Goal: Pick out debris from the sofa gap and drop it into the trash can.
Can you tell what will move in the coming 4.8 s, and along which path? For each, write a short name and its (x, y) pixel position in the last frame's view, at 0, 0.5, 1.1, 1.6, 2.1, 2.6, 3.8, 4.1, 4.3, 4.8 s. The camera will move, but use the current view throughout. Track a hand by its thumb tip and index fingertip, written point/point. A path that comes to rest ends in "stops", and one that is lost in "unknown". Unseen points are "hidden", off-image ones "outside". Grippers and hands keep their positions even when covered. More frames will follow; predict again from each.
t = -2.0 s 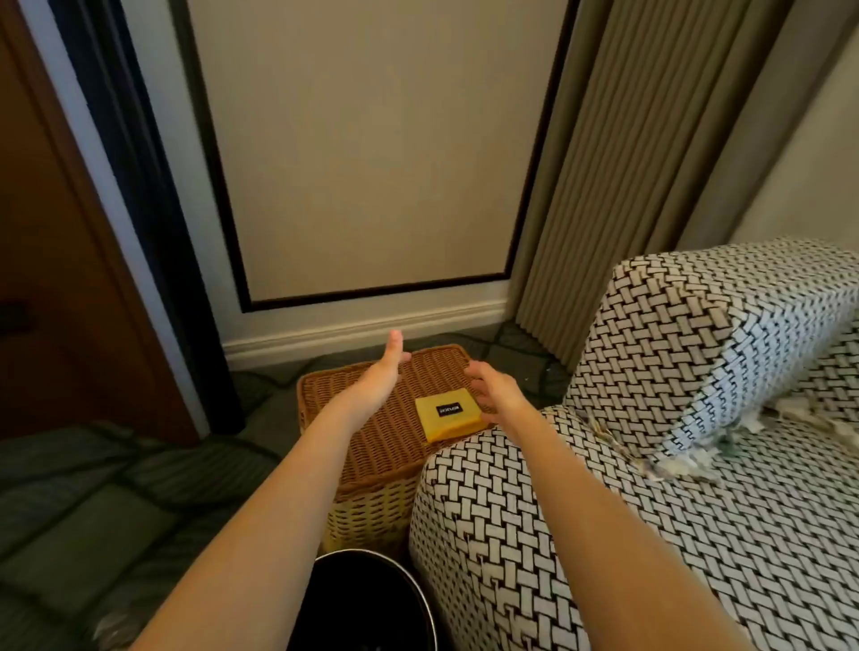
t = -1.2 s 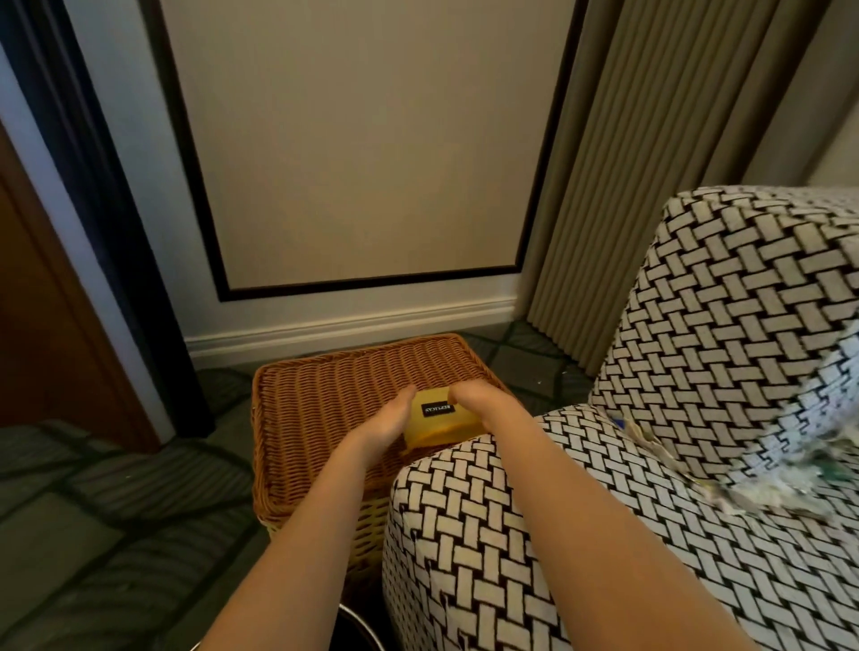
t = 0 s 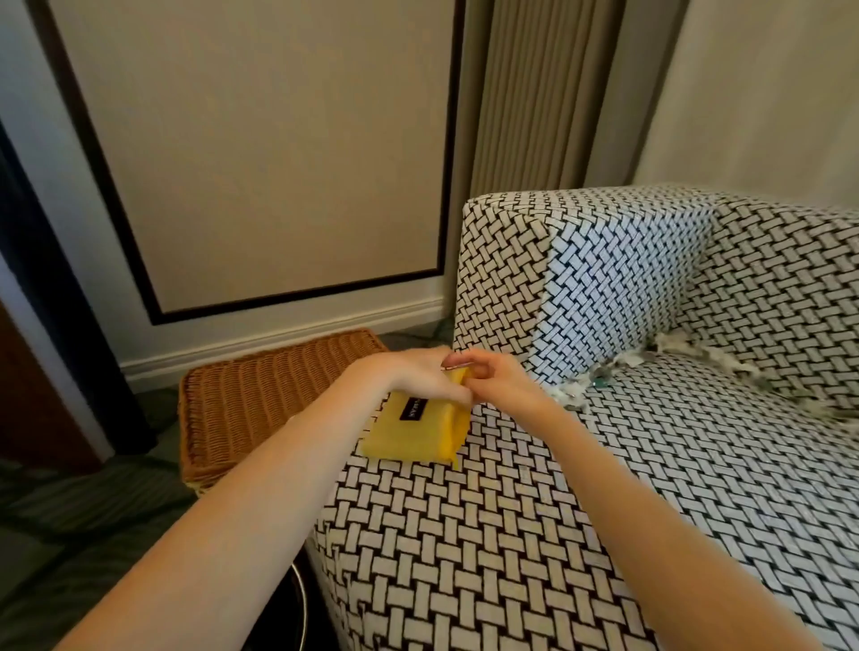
yellow pouch with black label: (419, 423) (455, 458) (455, 458) (455, 458) (455, 458) (455, 458) (455, 458) (439, 462) (439, 435) (450, 441)
small bunch of silver coins: hidden hidden hidden hidden hidden hidden (526, 414) (531, 408) (513, 395) (494, 401)
left hand: (480, 401)/(465, 364) (495, 377)/(487, 359) (484, 362)/(491, 354) (503, 380)/(504, 383) (518, 393)/(510, 385) (468, 345)/(478, 352) (521, 360)/(499, 349) (485, 437)/(457, 398) (455, 378)/(454, 390) (474, 370)/(502, 341)
right hand: (460, 384)/(440, 368) (519, 403)/(527, 410) (542, 389)/(535, 388) (587, 364)/(608, 380) (570, 385)/(573, 383) (594, 369)/(594, 381) (526, 386)/(513, 381) (527, 389)/(511, 373) (500, 378)/(489, 363) (481, 379)/(451, 357)

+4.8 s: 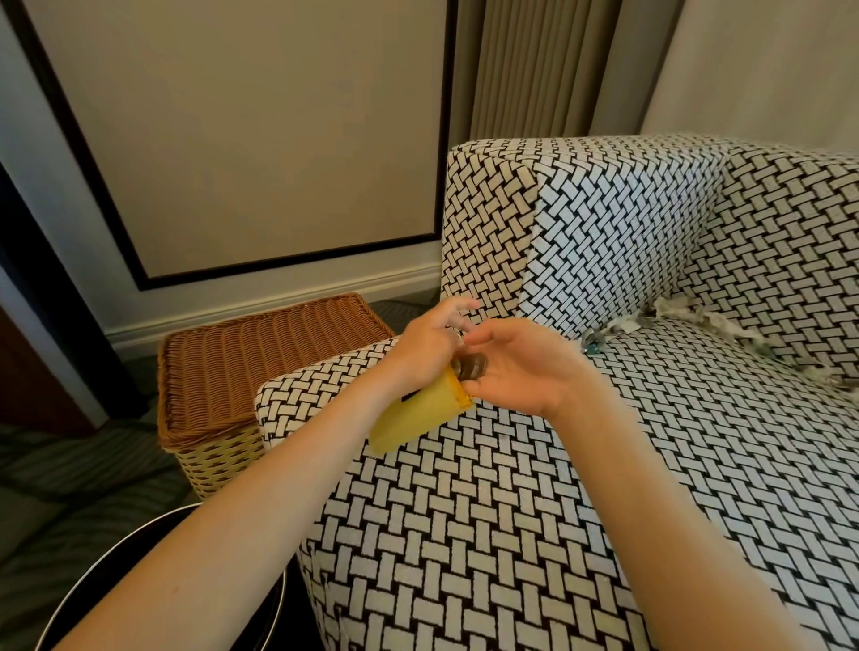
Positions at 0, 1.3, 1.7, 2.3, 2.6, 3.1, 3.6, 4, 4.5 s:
yellow pouch with black label: (421, 408) (429, 396) (430, 397) (410, 394) stops
wad of paper scraps with blue bit: (564, 353) (564, 353) (564, 353) (564, 353) (531, 362) (535, 357) (561, 348) (563, 341) (531, 343)
left hand: (453, 334)/(484, 304) (443, 352)/(411, 301) (444, 345)/(423, 307) (482, 367)/(488, 325) (492, 378)/(505, 350) (499, 375)/(507, 349) (498, 367)/(504, 347) (506, 360)/(520, 351) (502, 319)/(543, 333)
right hand: (456, 343)/(424, 319) (440, 351)/(421, 304) (468, 370)/(445, 321) (499, 367)/(493, 350) (505, 367)/(552, 327) (502, 359)/(564, 336) (555, 346)/(559, 346) (564, 330)/(574, 330) (537, 330)/(527, 327)

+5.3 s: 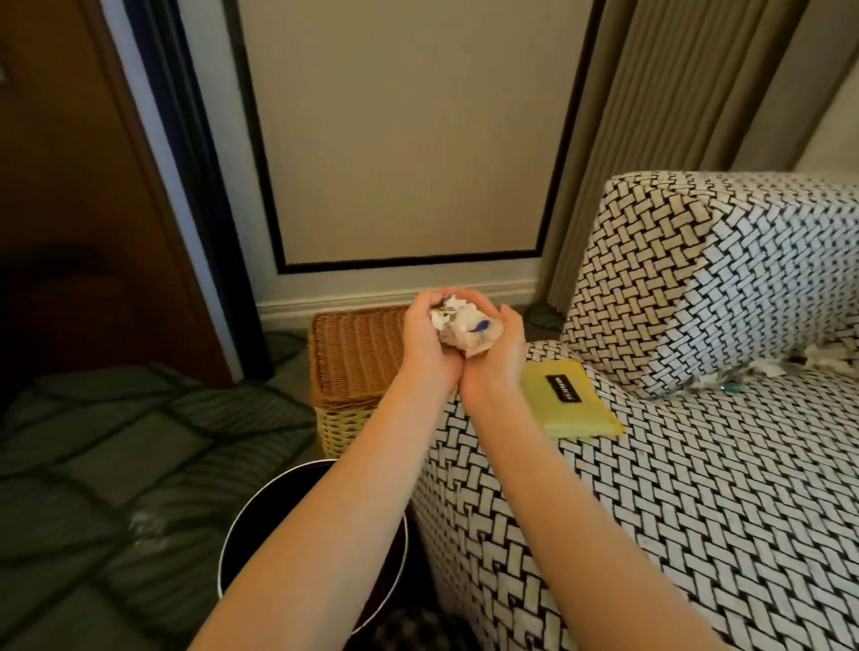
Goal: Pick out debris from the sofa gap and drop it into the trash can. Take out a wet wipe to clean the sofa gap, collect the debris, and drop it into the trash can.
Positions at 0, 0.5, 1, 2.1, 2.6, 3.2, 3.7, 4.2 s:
wad of paper scraps with blue bit: (464, 325) (380, 361) (328, 475) (295, 568) (295, 568) hidden hidden hidden
left hand: (457, 295)/(468, 293) (386, 327)/(397, 338) (333, 449)/(342, 458) (353, 329)/(365, 328) (603, 331)/(625, 332) (671, 411)/(668, 384) (713, 401)/(719, 377) (712, 380)/(738, 358)
right hand: (489, 304)/(458, 295) (395, 341)/(376, 340) (345, 457)/(341, 458) (411, 316)/(381, 322) (645, 337)/(621, 329) (693, 388)/(691, 386) (718, 379)/(721, 374) (771, 366)/(750, 372)

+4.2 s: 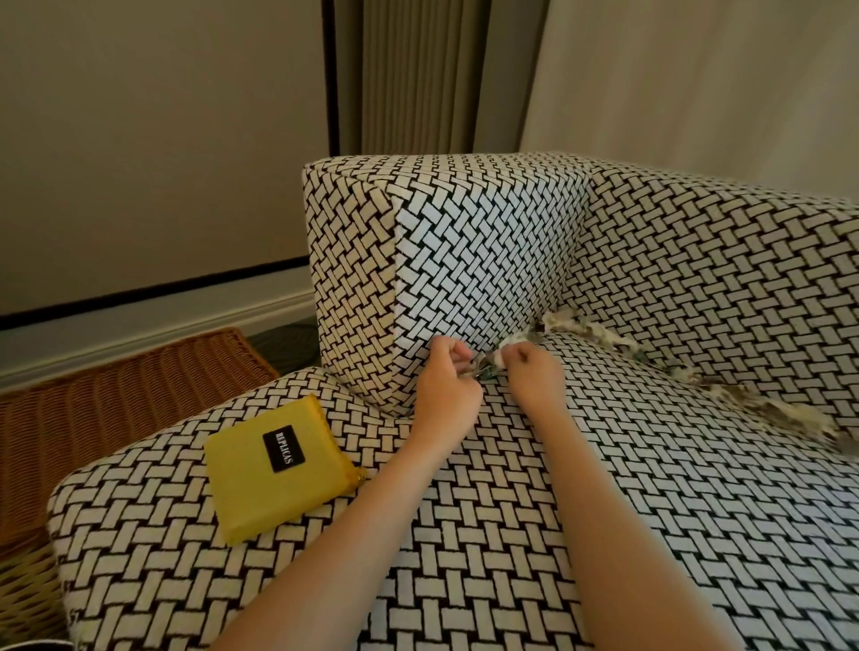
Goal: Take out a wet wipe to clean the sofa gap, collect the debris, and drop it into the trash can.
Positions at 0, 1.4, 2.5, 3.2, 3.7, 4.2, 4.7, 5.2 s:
yellow pouch with black label: (278, 467) (278, 467) (278, 467) (300, 477) (303, 480) (295, 447) (283, 448) (296, 457)
small bunch of silver coins: hidden hidden (504, 392) (396, 427) (385, 443) (374, 388) hidden hidden
left hand: (458, 377)/(473, 351) (470, 354)/(471, 330) (496, 333)/(480, 333) (345, 413)/(272, 379) (341, 420)/(279, 395) (311, 373)/(316, 371) (311, 377)/(300, 379) (338, 397)/(287, 385)
right hand: (511, 345)/(500, 353) (539, 341)/(526, 337) (503, 365)/(490, 348) (386, 393)/(357, 392) (368, 430)/(356, 407) (347, 372)/(345, 357) (335, 344)/(349, 356) (329, 404)/(321, 394)

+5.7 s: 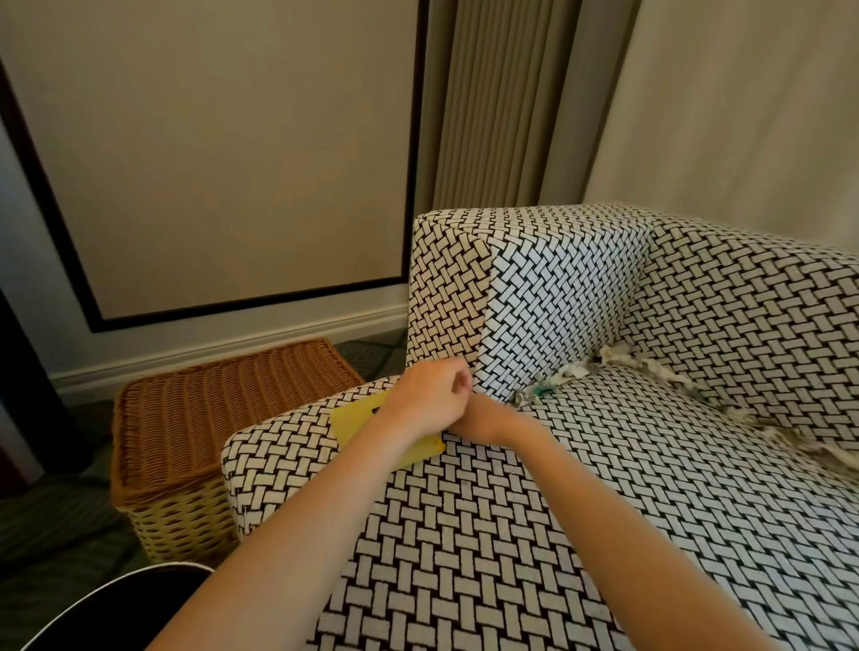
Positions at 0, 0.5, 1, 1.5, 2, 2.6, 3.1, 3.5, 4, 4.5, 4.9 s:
wad of white and green paper scraps: (557, 378) (557, 378) (557, 378) (557, 378) hidden hidden (564, 361) (585, 360) (594, 365) (582, 373) (604, 371)
left hand: (462, 382)/(474, 383) (490, 424)/(489, 395) (505, 418)/(502, 395) (529, 418)/(498, 385) (550, 405)/(524, 385) (534, 411)/(532, 387) (535, 405)/(545, 393) (548, 401)/(559, 386) (564, 345)/(589, 358) (560, 351)/(588, 366) (569, 365)/(582, 382)
right hand: (441, 416)/(445, 436) (496, 400)/(541, 366) (514, 391)/(548, 374) (506, 391)/(530, 394) (516, 376)/(565, 363) (540, 378)/(550, 378) (564, 369)/(560, 372) (573, 367)/(571, 364) (563, 380)/(563, 365) (559, 364)/(568, 364) (589, 368)/(584, 373)

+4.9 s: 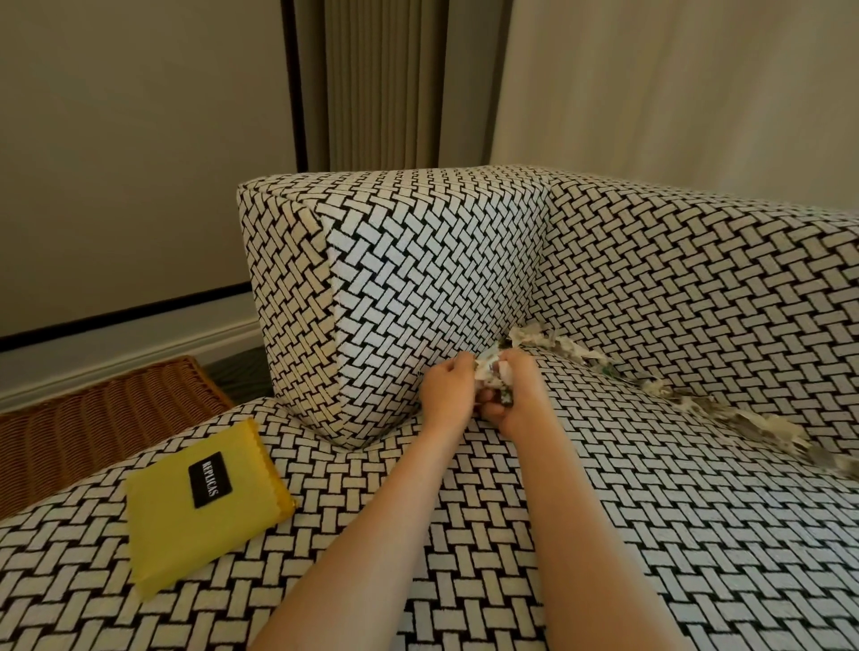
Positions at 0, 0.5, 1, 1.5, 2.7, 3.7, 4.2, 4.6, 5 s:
wad of white and green paper scraps: (493, 372) (467, 377) (485, 397) (468, 365) (453, 404) (451, 449) (411, 416) (408, 416) (401, 413)
left hand: (468, 360)/(482, 380) (458, 361)/(458, 376) (463, 344)/(481, 358) (493, 336)/(495, 342) (460, 385)/(479, 353) (492, 497)/(453, 402) (421, 414)/(434, 412) stops
right hand: (492, 360)/(486, 368) (462, 377)/(457, 373) (458, 371)/(468, 374) (492, 331)/(441, 348) (468, 368)/(461, 350) (468, 362)/(461, 364) (494, 370)/(493, 360) (470, 378)/(467, 377) (497, 370)/(489, 375)

